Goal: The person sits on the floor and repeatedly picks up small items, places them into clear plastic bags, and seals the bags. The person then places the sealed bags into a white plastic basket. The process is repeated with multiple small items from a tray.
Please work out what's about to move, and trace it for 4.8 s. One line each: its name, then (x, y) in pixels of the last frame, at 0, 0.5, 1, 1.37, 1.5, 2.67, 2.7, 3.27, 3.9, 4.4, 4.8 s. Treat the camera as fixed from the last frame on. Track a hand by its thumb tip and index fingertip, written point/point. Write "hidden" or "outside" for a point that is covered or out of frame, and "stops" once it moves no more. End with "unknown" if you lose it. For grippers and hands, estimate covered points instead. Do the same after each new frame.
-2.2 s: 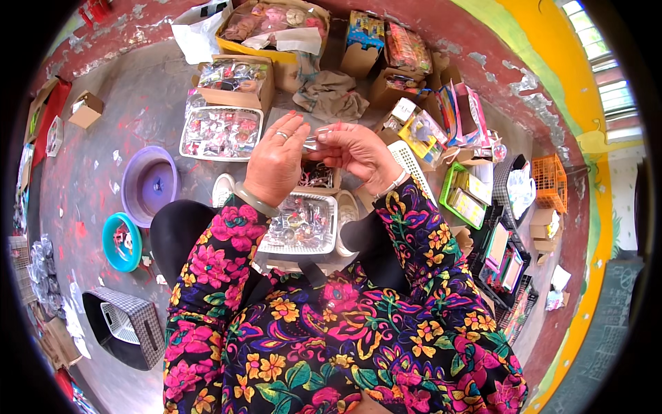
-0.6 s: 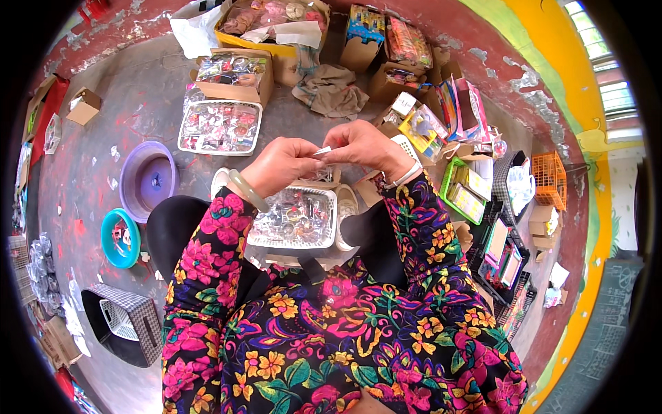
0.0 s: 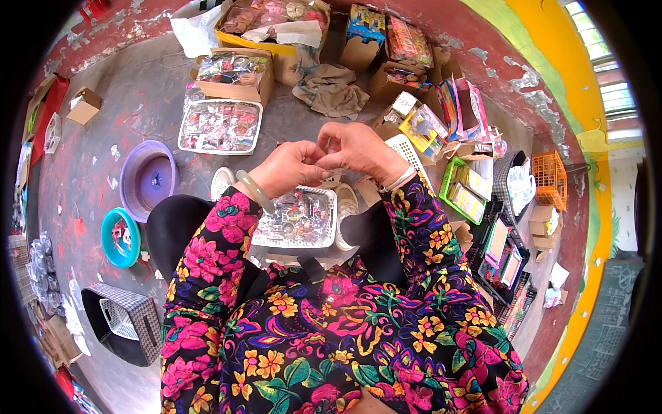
small clear plastic bag: (321, 147) (320, 143) (309, 139) (301, 134) (285, 126) (269, 118) (266, 118) (271, 115) (296, 132) (306, 139) (306, 140)
teal hair tie with dark charm: hidden hidden hidden hidden hidden (317, 157) (313, 153) (316, 131) (325, 115) (324, 126) (323, 130)
red adhesive backing strip: hidden (322, 138) (308, 134) (299, 127) (281, 118) (268, 109) (264, 107) (271, 104) (293, 128) (304, 133) (304, 131)
left hand: (326, 173)/(328, 165) (327, 151)/(325, 145) (303, 137)/(312, 132) (285, 130)/(294, 125) (274, 125)/(284, 120) (258, 120)/(269, 113) (255, 119)/(266, 112) (261, 115)/(270, 111) (291, 135)/(296, 134) (300, 138)/(307, 139) (304, 134)/(315, 133)
right hand: (323, 165)/(327, 147) (326, 147)/(326, 136) (316, 137)/(316, 122) (299, 138)/(301, 122) (300, 123)/(304, 113) (313, 150)/(316, 153) (312, 145)/(314, 148) (329, 114)/(320, 113) (327, 120)/(324, 107) (323, 129)/(321, 118) (323, 132)/(325, 126)

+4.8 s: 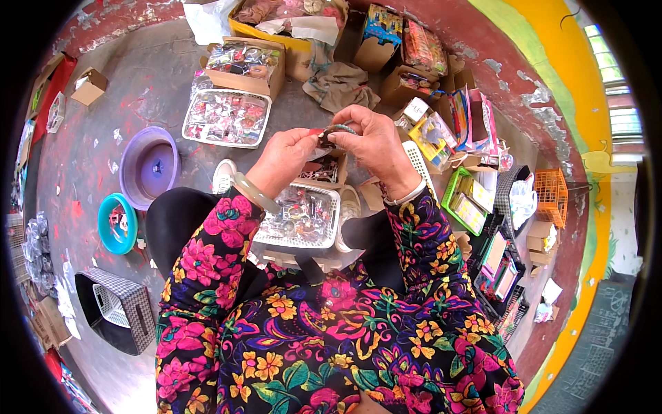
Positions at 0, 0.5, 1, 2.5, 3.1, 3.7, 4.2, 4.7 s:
small clear plastic bag: (317, 142) (322, 150) (315, 145) (312, 138) (300, 123) (302, 110) (321, 124) (319, 127)
teal hair tie with dark charm: (336, 134) (325, 147) (328, 136) (311, 145) (301, 129) (304, 120) (320, 134) (317, 136)
red adhesive backing strip: (316, 132) (313, 130) (310, 128) (315, 118) (293, 103) (297, 82) (324, 100) (322, 101)
left hand: (315, 136)/(327, 136) (318, 137)/(329, 140) (309, 128)/(324, 131) (302, 118)/(321, 120) (277, 105)/(300, 103) (291, 112)/(303, 108) (308, 121)/(320, 120) (301, 118)/(313, 114)
right hand: (336, 136)/(337, 129) (333, 148)/(328, 139) (340, 126)/(336, 119) (325, 144)/(321, 131) (323, 130)/(321, 127) (327, 125)/(317, 126) (338, 111)/(331, 113) (338, 111)/(331, 111)

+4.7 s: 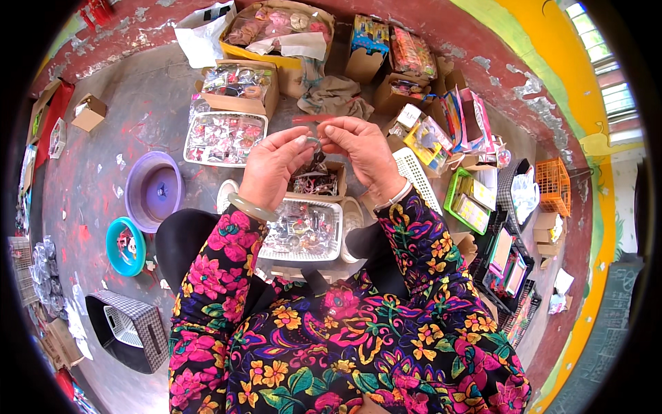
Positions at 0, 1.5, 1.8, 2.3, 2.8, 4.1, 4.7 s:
small clear plastic bag: (312, 144) hidden hidden hidden hidden (349, 171) (353, 181)
red adhesive backing strip: (312, 119) hidden hidden hidden hidden (351, 160) (359, 167)
left hand: (294, 137)/(306, 132) (299, 150)/(309, 145) (297, 153)/(307, 147) (297, 156)/(306, 148) (303, 155)/(312, 148) (342, 163)/(346, 161) (352, 172)/(358, 165)
right hand: (328, 127)/(323, 128) (309, 155)/(307, 143) (312, 151)/(314, 150) (313, 154)/(315, 149) (318, 151)/(321, 150) (360, 160)/(358, 156) (361, 177)/(368, 170)

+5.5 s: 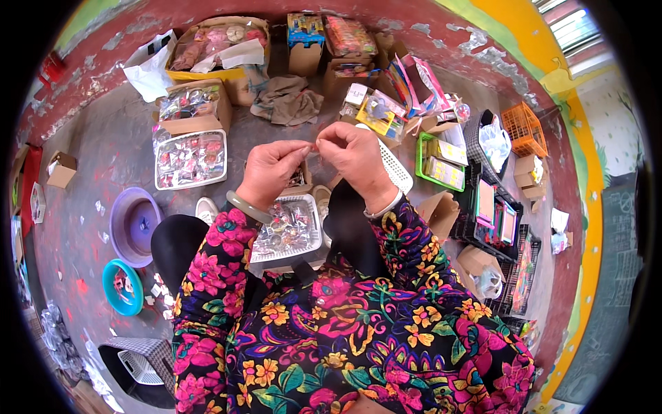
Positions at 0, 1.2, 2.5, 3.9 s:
small clear plastic bag: (308, 157) (289, 166) (293, 167) (279, 166)
left hand: (305, 150)/(310, 147) (283, 146)/(290, 143) (283, 149)/(290, 147) (268, 138)/(279, 137)
right hand: (323, 144)/(322, 145) (420, 253)/(418, 253) (426, 250)/(422, 246) (441, 159)/(420, 161)

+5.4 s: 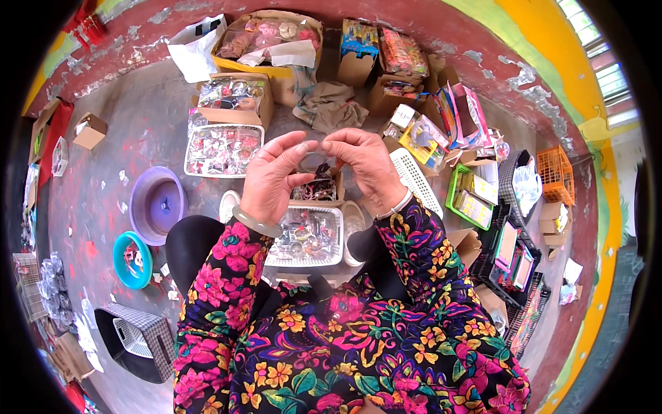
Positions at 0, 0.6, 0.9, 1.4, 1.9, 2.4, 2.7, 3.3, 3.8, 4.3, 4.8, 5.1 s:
small clear plastic bag: (316, 161) (317, 170) (318, 168) (320, 169) (317, 170) (311, 167) (311, 169) (321, 167) (319, 176) (311, 175) (297, 147) (307, 152)
teal hair tie with dark charm: (316, 164) (317, 170) (317, 170) (319, 170) (317, 171) (311, 169) (311, 170) (320, 169) (318, 177) (312, 177) (297, 153) (307, 155)
left hand: (296, 146)/(301, 134) (300, 150)/(305, 146) (298, 149)/(304, 142) (292, 146)/(303, 140) (297, 148)/(301, 147) (301, 149)/(304, 149) (298, 150)/(303, 149) (310, 160)/(309, 142) (311, 171)/(314, 164) (298, 158)/(303, 162) (269, 139)/(280, 141) (280, 145)/(287, 145)
right hand: (328, 144)/(325, 145) (332, 146)/(326, 142) (334, 147)/(325, 139) (339, 145)/(328, 144) (338, 147)/(324, 145) (319, 149)/(315, 147) (324, 148)/(321, 145) (330, 155)/(329, 153) (330, 164)/(328, 161) (331, 151)/(328, 155) (319, 155)/(315, 156) (328, 152)/(323, 150)

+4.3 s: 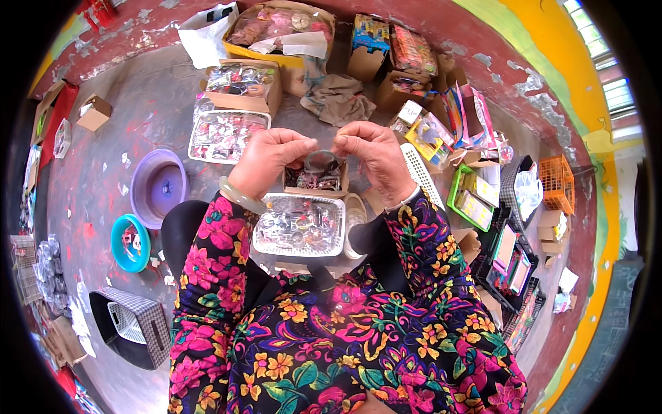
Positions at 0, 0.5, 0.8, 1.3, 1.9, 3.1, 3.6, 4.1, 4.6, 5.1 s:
small clear plastic bag: (322, 160) (308, 132) (318, 138) (322, 134) (321, 136) (317, 180) hidden hidden hidden hidden
teal hair tie with dark charm: (322, 162) (308, 138) (318, 140) (323, 136) (322, 138) (318, 181) hidden hidden hidden hidden
left hand: (309, 142)/(314, 147) (281, 122)/(291, 125) (292, 128)/(298, 130) (298, 133)/(304, 132) (295, 132)/(301, 133) (278, 122)/(284, 122) (275, 122)/(284, 124) (145, 119)/(155, 121) (180, 110)/(189, 119) (228, 108)/(235, 118)
right hand: (343, 137)/(340, 141) (330, 142)/(325, 142) (340, 139)/(334, 137) (344, 137)/(339, 132) (342, 150)/(339, 144) (336, 177)/(334, 181) (348, 215)/(349, 221) (370, 138)/(365, 146) (433, 167)/(434, 166) (409, 195)/(418, 188)

